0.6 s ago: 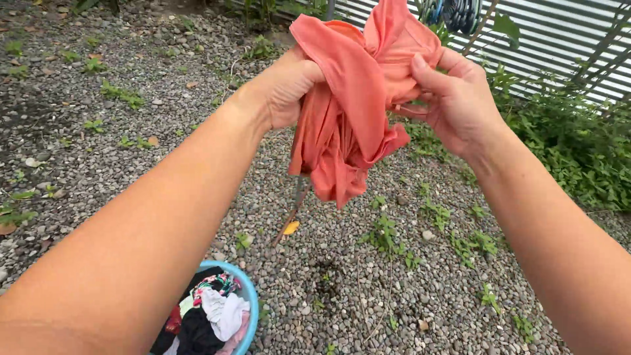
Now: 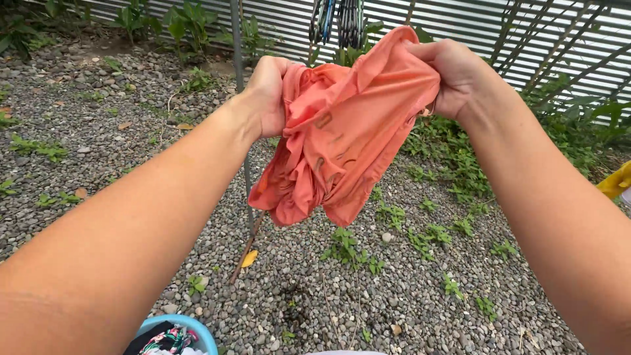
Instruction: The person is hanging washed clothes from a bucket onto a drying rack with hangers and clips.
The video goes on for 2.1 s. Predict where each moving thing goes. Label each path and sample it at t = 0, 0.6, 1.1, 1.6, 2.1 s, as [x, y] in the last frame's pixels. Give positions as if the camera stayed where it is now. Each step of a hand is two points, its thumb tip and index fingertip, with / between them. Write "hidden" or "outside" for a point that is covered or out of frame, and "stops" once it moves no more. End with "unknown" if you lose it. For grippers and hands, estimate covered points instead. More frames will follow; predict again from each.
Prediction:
coral pink top: [343, 133] [374, 158] [330, 180] [329, 190] [375, 184]
left hand: [304, 63]/[337, 77] [349, 192]/[343, 195] [359, 65]/[390, 114] [313, 116]/[287, 142] [340, 184]/[326, 195]
right hand: [402, 42]/[393, 45] [420, 33]/[406, 31] [410, 153]/[398, 157] [395, 133]/[376, 146] [402, 62]/[375, 41]

